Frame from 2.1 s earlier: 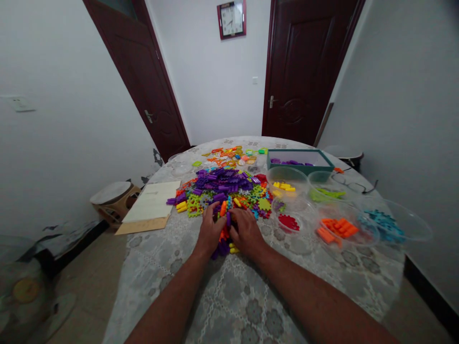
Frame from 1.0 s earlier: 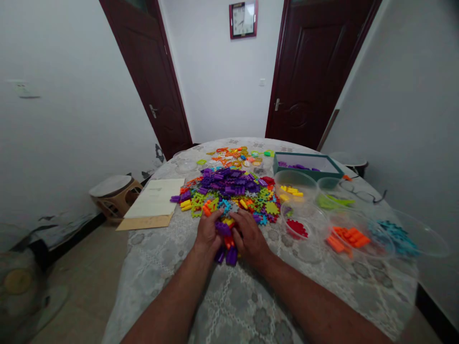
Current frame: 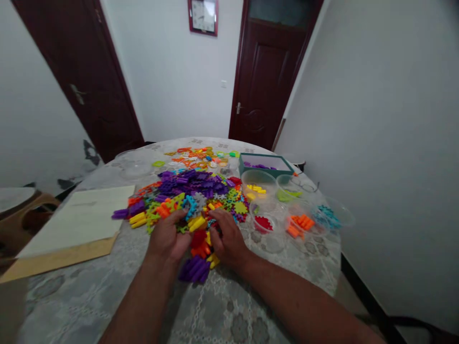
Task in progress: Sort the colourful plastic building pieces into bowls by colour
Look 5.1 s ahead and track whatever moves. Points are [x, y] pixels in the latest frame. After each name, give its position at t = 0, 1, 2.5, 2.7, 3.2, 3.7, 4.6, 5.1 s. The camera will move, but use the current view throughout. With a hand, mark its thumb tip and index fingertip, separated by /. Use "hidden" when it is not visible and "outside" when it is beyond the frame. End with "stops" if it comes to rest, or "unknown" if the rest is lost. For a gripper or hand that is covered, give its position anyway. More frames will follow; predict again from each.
grey gear piece: [199, 203] [218, 227] [239, 233] [236, 191] [233, 167] hidden hidden hidden
grey gear piece: hidden hidden [203, 220] [204, 219] [200, 219] [201, 219] [233, 165] hidden
blue square frame piece: [190, 206] [207, 230] [192, 224] [192, 224] [182, 225] stops
lime green toothed piece: [174, 204] [195, 219] [184, 216] [182, 218] [180, 219] [182, 221] stops
orange triple-tube piece: [164, 210] [182, 223] [172, 223] [171, 224] [169, 225] [172, 226] [173, 226] [176, 226]
yellow triple-tube piece: [196, 224] [201, 249] [195, 243] [194, 243] [192, 244] [193, 246] stops
left hand: [191, 210]/[187, 203] [207, 232]/[206, 218] [198, 224]/[191, 222] [197, 225]/[189, 222] [195, 224]/[189, 219] [199, 225]/[194, 215] stops
right hand: [214, 230]/[208, 213] [214, 231]/[213, 219] [248, 231]/[241, 228] [243, 190]/[240, 190] [240, 167]/[233, 166] [208, 221]/[204, 213] [232, 160]/[233, 156] [206, 230]/[204, 217]

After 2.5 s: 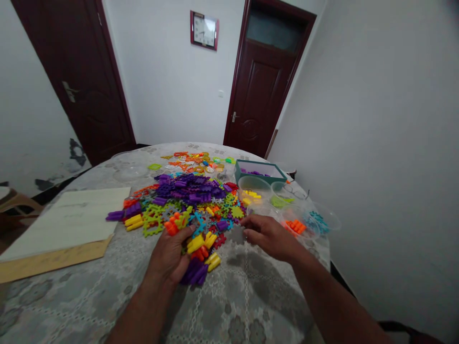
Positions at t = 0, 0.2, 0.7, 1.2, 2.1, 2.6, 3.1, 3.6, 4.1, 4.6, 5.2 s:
grey gear piece: [237, 234] [234, 195] [231, 172] hidden hidden hidden hidden hidden hidden hidden hidden
grey gear piece: [203, 222] [204, 221] [200, 220] [201, 220] [231, 170] hidden hidden hidden hidden hidden hidden
blue square frame piece: [196, 224] [196, 223] [188, 224] [188, 229] [189, 227] [189, 227] [216, 219] [318, 211] [306, 224] [306, 224] hidden
lime green toothed piece: [184, 218] [182, 220] [180, 220] [183, 222] [184, 221] [187, 222] [188, 220] [192, 220] [196, 223] [200, 226] [260, 190]
orange triple-tube piece: [173, 225] [171, 225] [166, 226] [169, 228] [169, 227] [172, 229] [177, 225] [183, 223] [184, 225] stops
left hand: [198, 226]/[191, 223] [198, 226]/[189, 224] [196, 225]/[189, 220] [200, 226]/[195, 216] [200, 226]/[194, 220] [203, 227]/[197, 219] [203, 227]/[200, 221] [205, 231]/[204, 222] [208, 231]/[202, 222] [212, 235]/[206, 220] [209, 233]/[200, 222]
right hand: [246, 232]/[240, 229] [241, 194]/[237, 194] [237, 172]/[231, 171] [208, 223]/[203, 215] [230, 166]/[231, 161] [207, 231]/[203, 219] [227, 222]/[223, 208] [323, 209]/[322, 200] [287, 224]/[281, 214] [208, 223]/[199, 221] [268, 193]/[264, 191]

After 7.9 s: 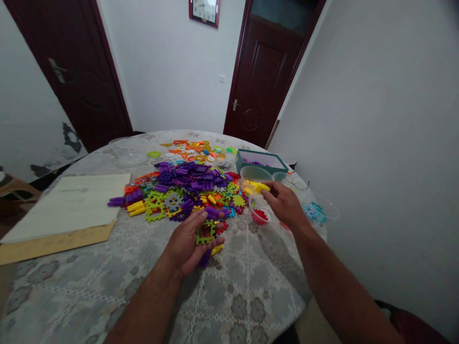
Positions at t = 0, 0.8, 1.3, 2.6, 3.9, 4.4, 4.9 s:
purple triple-tube piece: hidden [220, 217] [255, 158] hidden hidden hidden hidden
lime green square frame piece: [206, 232] [211, 234] [203, 225] [280, 189] stops
orange triple-tube piece: hidden hidden hidden [205, 236] [201, 216] [208, 218] [207, 214]
purple triple-tube piece: [204, 255] [204, 255] [204, 255] [204, 255] [202, 232] [203, 228] [205, 222]
left hand: [209, 214]/[211, 213] [214, 216]/[220, 215] [200, 215]/[208, 206] [210, 224]/[206, 215] [202, 241]/[201, 212] [210, 233]/[206, 210] [218, 226]/[206, 207]
right hand: [263, 192]/[259, 187] [225, 220]/[217, 210] [256, 163]/[255, 157] [291, 190]/[287, 186] [223, 227]/[216, 216] [221, 229]/[215, 219] [220, 227]/[216, 220]

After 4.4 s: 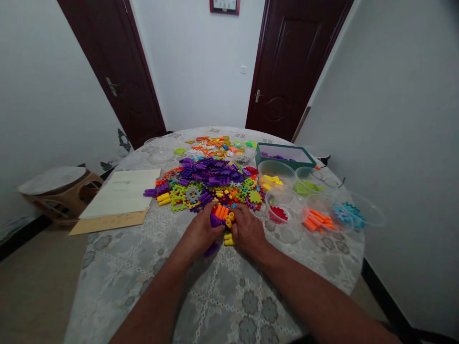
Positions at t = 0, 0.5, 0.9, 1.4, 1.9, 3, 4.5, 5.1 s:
red square lattice piece: hidden hidden hidden hidden hidden [227, 208] [229, 210] [284, 188]
blue gear piece: hidden hidden hidden hidden hidden [218, 198] [205, 200] [211, 199]
yellow triple-tube piece: [229, 219] [233, 217] [234, 218] [234, 221] [235, 224] [213, 217] [205, 220] [209, 221]
orange triple-tube piece: [222, 212] [221, 208] [222, 208] [224, 204] [222, 204] [202, 198] [185, 206] [189, 210]
purple triple-tube piece: [216, 221] [218, 216] [221, 215] [221, 213] [222, 214] hidden hidden hidden
left hand: [224, 226]/[220, 204] [231, 220]/[221, 201] [234, 217]/[221, 201] [236, 213]/[222, 198] [239, 213]/[229, 200] [219, 203]/[210, 197] [210, 205]/[202, 197] [213, 206]/[205, 197]
right hand: [236, 223]/[231, 213] [235, 221]/[231, 214] [235, 220]/[232, 216] [235, 221]/[230, 215] [234, 220]/[228, 216] [241, 213]/[236, 200] [235, 214]/[236, 209] [293, 195]/[292, 180]

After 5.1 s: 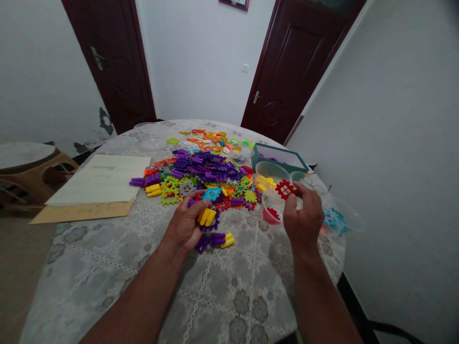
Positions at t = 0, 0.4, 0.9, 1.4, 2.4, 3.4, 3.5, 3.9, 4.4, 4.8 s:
red square lattice piece: [285, 189] [272, 214] stops
blue gear piece: [212, 194] [218, 196] [226, 207] [291, 196] [346, 218] hidden hidden hidden hidden hidden
purple gear piece: [210, 222] [213, 227] [218, 239] [215, 233] [217, 242] [213, 228] [213, 229] [214, 232] [216, 236] [218, 235]
yellow triple-tube piece: [207, 217] [209, 220] [215, 233] [208, 226] [210, 234] [211, 222] [211, 222] [210, 220] [213, 219] [208, 219]
left hand: [211, 202]/[202, 192] [216, 205]/[208, 193] [227, 217]/[222, 202] [220, 211]/[215, 198] [226, 218]/[223, 202] [214, 202]/[210, 199] [213, 202]/[210, 200] [214, 202]/[208, 199] [213, 202]/[206, 198] [207, 198]/[199, 196]
right hand: [293, 197]/[293, 182] [292, 195]/[287, 185] [235, 218]/[224, 207] [297, 198]/[294, 188] [231, 220]/[223, 211] [331, 206]/[329, 195] [295, 215]/[292, 202] [220, 235]/[211, 217] [232, 230]/[224, 226] [229, 236]/[223, 233]

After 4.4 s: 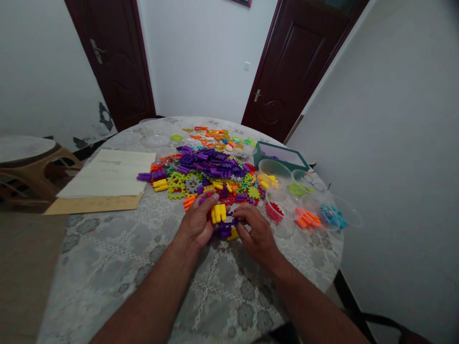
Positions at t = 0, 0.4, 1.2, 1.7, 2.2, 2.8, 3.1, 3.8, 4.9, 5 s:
yellow triple-tube piece: [219, 213] [213, 213] [218, 215] [213, 224] [223, 229] [270, 179] stops
purple triple-tube piece: hidden hidden hidden hidden [212, 206] [214, 213] [218, 216] [245, 204] hidden hidden
red solid toothed square: hidden hidden hidden hidden hidden hidden hidden [219, 203] [247, 208] [267, 196]
left hand: [222, 196]/[214, 192] [215, 192]/[207, 190] [218, 192]/[210, 192] [221, 194]/[213, 194] [206, 187]/[214, 195] [213, 202]/[215, 194] [220, 205]/[218, 192] [222, 206]/[218, 189] [240, 208]/[234, 201] [236, 207]/[229, 199]
right hand: [240, 223]/[233, 218] [237, 228]/[232, 224] [238, 205]/[232, 194] [217, 234]/[212, 225] [229, 236]/[221, 224] [274, 168]/[273, 161] [220, 224]/[216, 206] [249, 211]/[242, 202] [260, 205]/[255, 196] [276, 199]/[271, 190]

